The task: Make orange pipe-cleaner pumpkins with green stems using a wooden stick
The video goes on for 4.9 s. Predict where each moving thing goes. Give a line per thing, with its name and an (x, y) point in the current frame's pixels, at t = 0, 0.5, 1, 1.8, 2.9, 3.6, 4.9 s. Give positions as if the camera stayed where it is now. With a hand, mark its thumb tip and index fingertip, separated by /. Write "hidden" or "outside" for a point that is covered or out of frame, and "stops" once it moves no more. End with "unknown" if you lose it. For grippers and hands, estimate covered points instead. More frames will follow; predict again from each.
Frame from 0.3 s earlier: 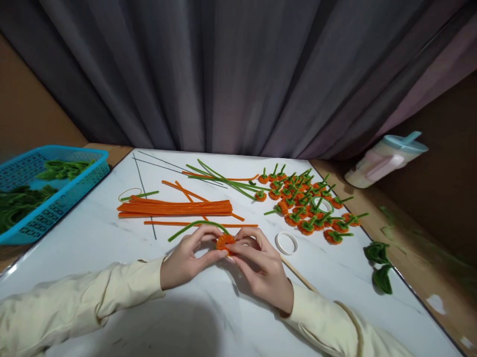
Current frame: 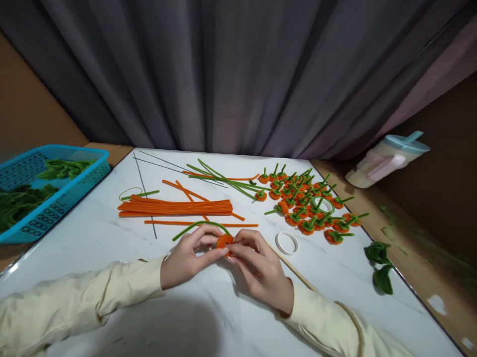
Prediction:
orange pipe-cleaner pumpkin with long green stem: (225, 243) (228, 251) (230, 253) (225, 257) (229, 254) stops
left hand: (223, 251)/(222, 238) (220, 256)/(229, 252) (220, 256)/(228, 251) (233, 269)/(226, 255) (227, 257)/(225, 254) stops
right hand: (236, 257)/(225, 248) (238, 259)/(226, 255) (239, 258)/(228, 255) (245, 264)/(227, 262) (240, 258)/(228, 254) (245, 261)/(226, 256) (242, 263)/(225, 256)

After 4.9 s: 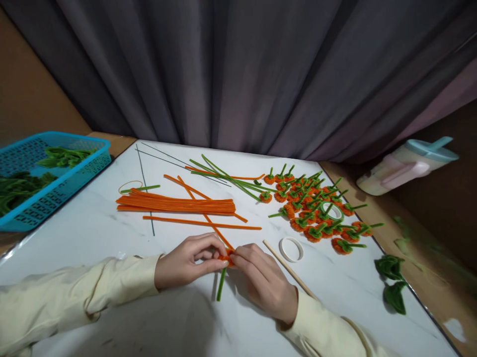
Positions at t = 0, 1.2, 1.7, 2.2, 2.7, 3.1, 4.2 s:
orange pipe-cleaner pumpkin with long green stem: (227, 258) (227, 258) (229, 254) (225, 245) stops
left hand: (226, 263)/(225, 260) (223, 260)/(227, 260) (225, 243)/(223, 269) (229, 241)/(224, 254) (231, 245)/(223, 260) (232, 247)/(229, 259) (231, 259)/(216, 272)
right hand: (243, 270)/(226, 262) (245, 266)/(225, 259) (251, 273)/(233, 258) (240, 259)/(230, 253) (243, 255)/(231, 254) (247, 255)/(232, 257) (251, 263)/(226, 255)

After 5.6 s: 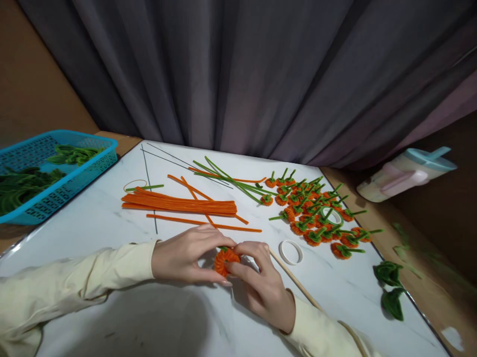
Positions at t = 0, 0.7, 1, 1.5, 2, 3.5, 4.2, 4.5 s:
orange pipe-cleaner pumpkin with long green stem: (227, 263) (224, 262) (226, 262) (223, 268) (220, 272) (225, 264) (227, 267) (227, 269)
left hand: (227, 287)/(237, 250) (228, 280)/(228, 263) (231, 279)/(233, 266) (229, 296)/(231, 282) (228, 298)/(224, 290) (235, 259)/(230, 285) (235, 260)/(224, 282) (237, 264)/(228, 283)
right hand: (242, 271)/(224, 268) (223, 278)/(219, 269) (218, 279)/(222, 279) (225, 281)/(221, 287) (225, 279)/(226, 294) (243, 268)/(225, 263) (240, 268)/(223, 267) (241, 268)/(223, 269)

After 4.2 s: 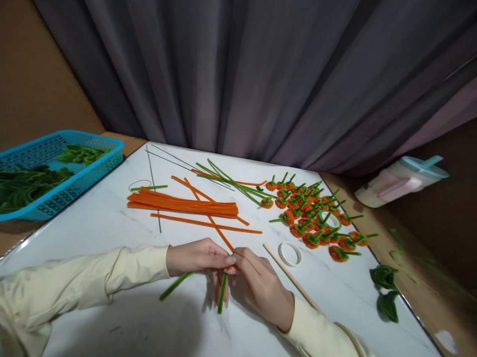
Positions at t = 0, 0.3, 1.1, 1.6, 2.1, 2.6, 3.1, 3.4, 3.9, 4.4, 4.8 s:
orange pipe-cleaner pumpkin with long green stem: (230, 266) (230, 267) (223, 261) (224, 255) (224, 236) (227, 243) (232, 246) (228, 248) (224, 256) stops
left hand: (238, 258)/(227, 280) (240, 262)/(230, 281) (227, 284)/(233, 261) (226, 275)/(234, 248) (232, 246)/(227, 239) (233, 247)/(229, 251) (231, 251)/(232, 244) (229, 253)/(223, 248) (223, 258)/(223, 256) stops
right hand: (241, 267)/(226, 266) (243, 267)/(226, 267) (233, 275)/(227, 262) (237, 263)/(235, 262) (235, 249)/(240, 258) (236, 256)/(229, 245) (236, 244)/(236, 245) (250, 248)/(261, 225) (235, 257)/(227, 262) (238, 256)/(232, 262) (233, 257)/(233, 266)

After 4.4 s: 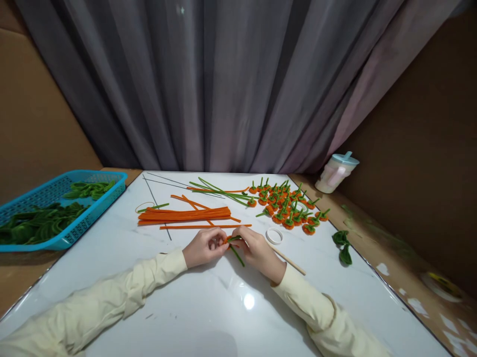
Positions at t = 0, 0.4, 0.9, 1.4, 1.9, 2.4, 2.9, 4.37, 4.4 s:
orange pipe-cleaner pumpkin with long green stem: (227, 241) (227, 241) (222, 249) (229, 248) (230, 262) (236, 251) (236, 254) (237, 248) (237, 248)
left hand: (227, 245)/(225, 244) (226, 243)/(225, 243) (234, 237)/(229, 248) (235, 238)/(236, 248) (239, 252)/(240, 260) (242, 245)/(245, 255) (244, 246)/(245, 256) (241, 251)/(244, 252) (241, 251)/(243, 252)
right hand: (236, 239)/(233, 243) (232, 239)/(234, 246) (232, 245)/(226, 248) (236, 248)/(232, 251) (246, 264)/(237, 275) (252, 267)/(245, 277) (250, 259)/(251, 276) (246, 243)/(241, 244) (246, 243)/(241, 245)

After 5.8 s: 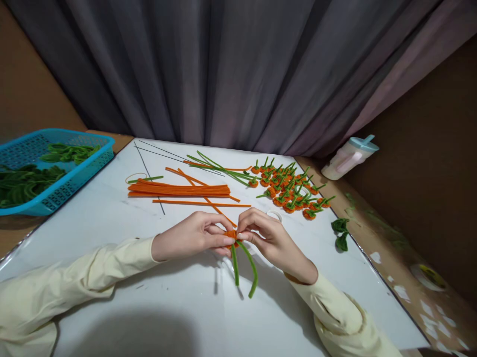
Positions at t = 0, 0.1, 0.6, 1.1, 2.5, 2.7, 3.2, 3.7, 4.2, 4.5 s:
orange pipe-cleaner pumpkin with long green stem: (232, 237) (232, 237) (234, 235) (231, 234) (233, 228) (234, 228) (232, 227) (232, 221) (231, 223) (228, 228)
left hand: (239, 242)/(235, 238) (239, 241)/(235, 237) (239, 237)/(237, 233) (233, 238)/(234, 238) (227, 233)/(235, 235) (227, 233)/(234, 235) (228, 234)/(236, 235) (225, 229)/(230, 223) (227, 214)/(223, 229) (233, 223)/(225, 238)
right hand: (239, 234)/(239, 237) (241, 233)/(240, 237) (243, 231)/(242, 236) (241, 233)/(241, 236) (238, 228)/(236, 224) (238, 228)/(236, 225) (240, 229)/(238, 225) (239, 224)/(234, 219) (244, 232)/(233, 227) (239, 236)/(227, 229)

